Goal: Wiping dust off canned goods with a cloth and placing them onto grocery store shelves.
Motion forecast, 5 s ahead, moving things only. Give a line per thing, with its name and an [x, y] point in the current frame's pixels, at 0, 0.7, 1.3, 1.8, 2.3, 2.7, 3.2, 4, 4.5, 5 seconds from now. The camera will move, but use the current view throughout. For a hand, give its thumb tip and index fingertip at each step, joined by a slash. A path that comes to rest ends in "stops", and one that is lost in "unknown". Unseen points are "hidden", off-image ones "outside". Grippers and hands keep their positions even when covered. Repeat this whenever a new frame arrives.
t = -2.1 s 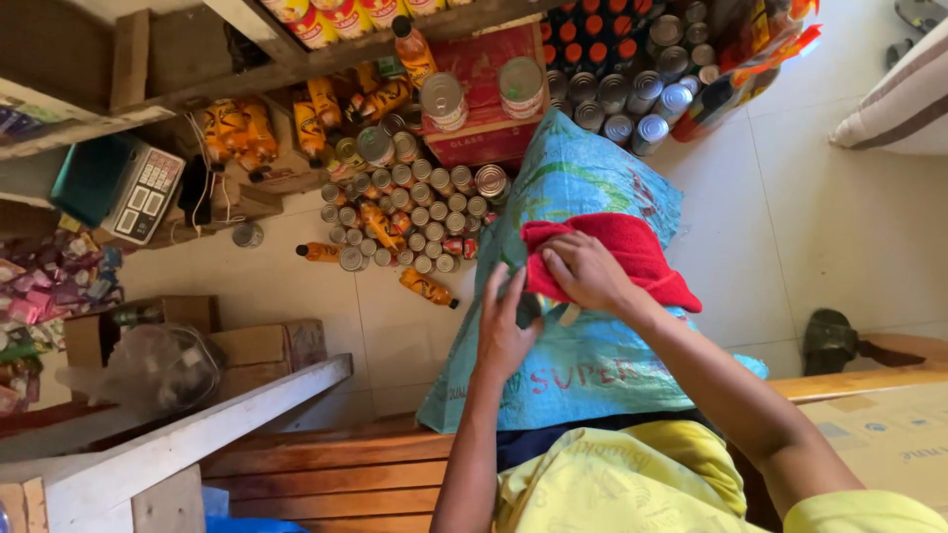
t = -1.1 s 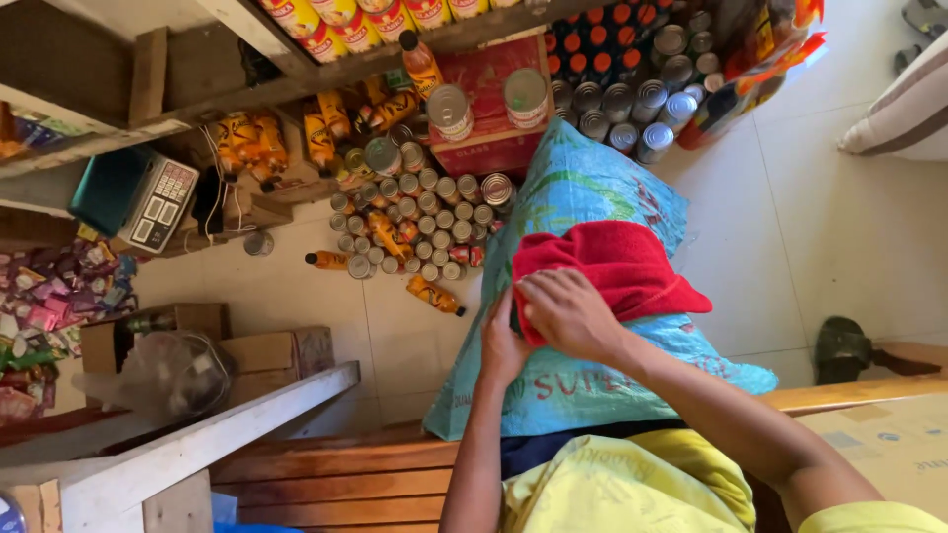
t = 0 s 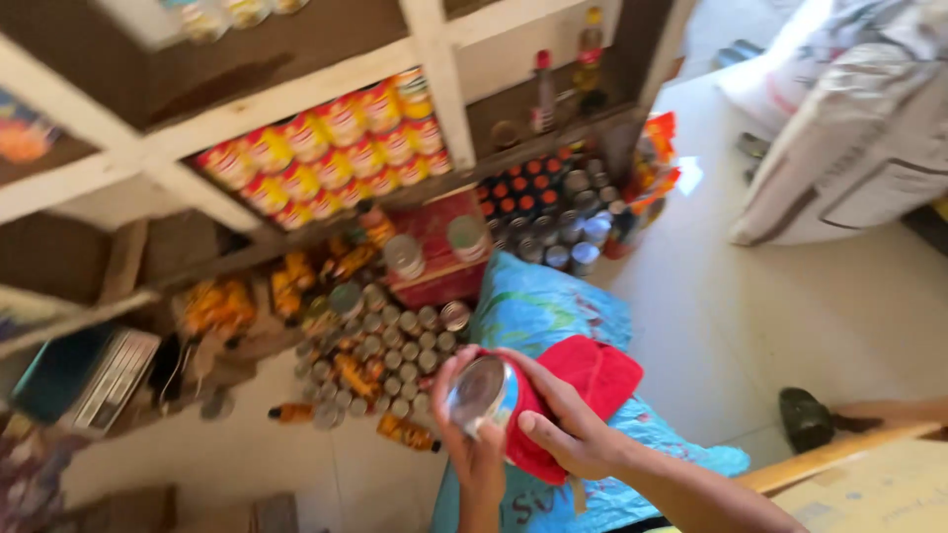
blue-labeled milk can: [484, 397] [545, 414] [555, 443] [565, 447] [550, 435] [567, 446] [551, 428] [529, 448] [577, 468] [572, 466]
red cloth: [575, 392] [580, 409] [591, 395] [600, 401] [594, 401] [594, 405] [594, 387] [581, 390] [596, 404] [605, 398]
left hand: [496, 422]/[454, 364] [556, 435]/[529, 350] [612, 507]/[508, 359] [631, 497]/[545, 365] [608, 478]/[509, 364] [615, 470]/[537, 365] [604, 461]/[522, 351] [581, 488]/[492, 362] [617, 512]/[547, 367] [599, 499]/[535, 370]
right hand: [524, 414]/[503, 355] [585, 439]/[563, 411] [585, 460]/[605, 431] [579, 449]/[583, 438] [581, 438]/[585, 424] [571, 424]/[575, 414] [569, 448]/[571, 441] [575, 476]/[576, 473] [566, 436]/[574, 423] [552, 434]/[569, 414]

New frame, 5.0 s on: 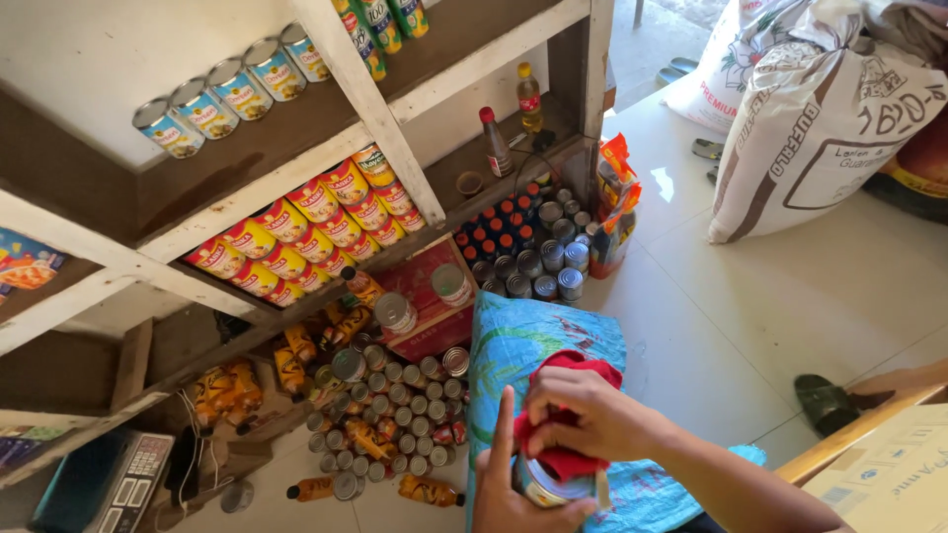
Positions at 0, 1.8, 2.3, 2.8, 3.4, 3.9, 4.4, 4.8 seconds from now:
blue-labeled milk can: [555, 477] hidden hidden [483, 491] [484, 417] [491, 420] [521, 430] [494, 436]
red cloth: [570, 404] [453, 387] [463, 386] [502, 418] [523, 461] [552, 429] [565, 405] [550, 412]
right hand: [529, 449]/[541, 426] [525, 504]/[517, 482] [524, 501]/[507, 481] [590, 427]/[590, 415] [542, 470]/[541, 454] [560, 435]/[563, 403] [563, 404]/[576, 378] [560, 408]/[552, 380]

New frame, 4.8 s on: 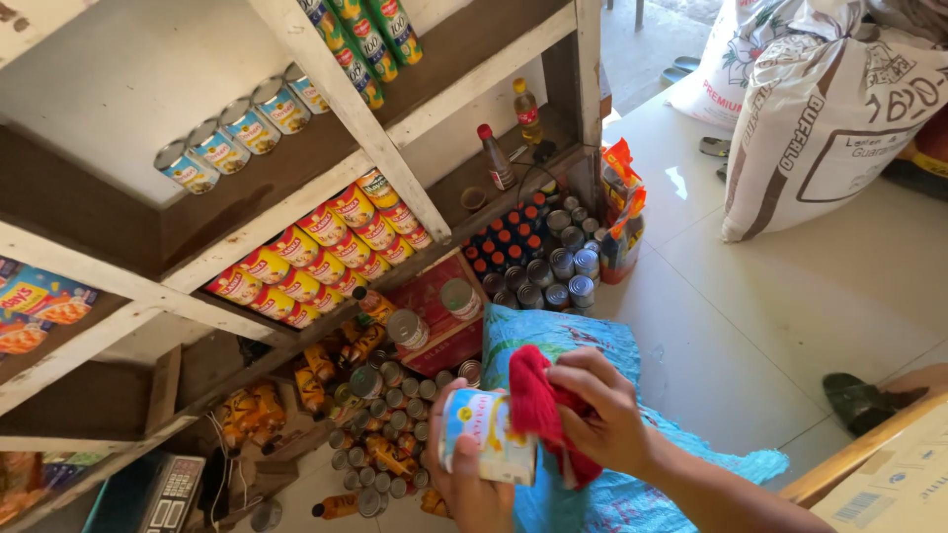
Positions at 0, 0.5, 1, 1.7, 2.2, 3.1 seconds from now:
blue-labeled milk can: [490, 435] [491, 427] [505, 436] [463, 412] [480, 404] [506, 413]
red cloth: [545, 410] [542, 435] [569, 460] [543, 437] [536, 431] [561, 403]
left hand: [467, 433]/[460, 380] [483, 425]/[479, 376] [503, 457]/[467, 387] [473, 422]/[420, 388] [501, 411]/[453, 372] [541, 416]/[480, 376]
right hand: [555, 406]/[545, 378] [555, 424]/[554, 404] [528, 433]/[509, 419] [520, 422]/[512, 397] [519, 430]/[517, 383] [528, 413]/[521, 362]

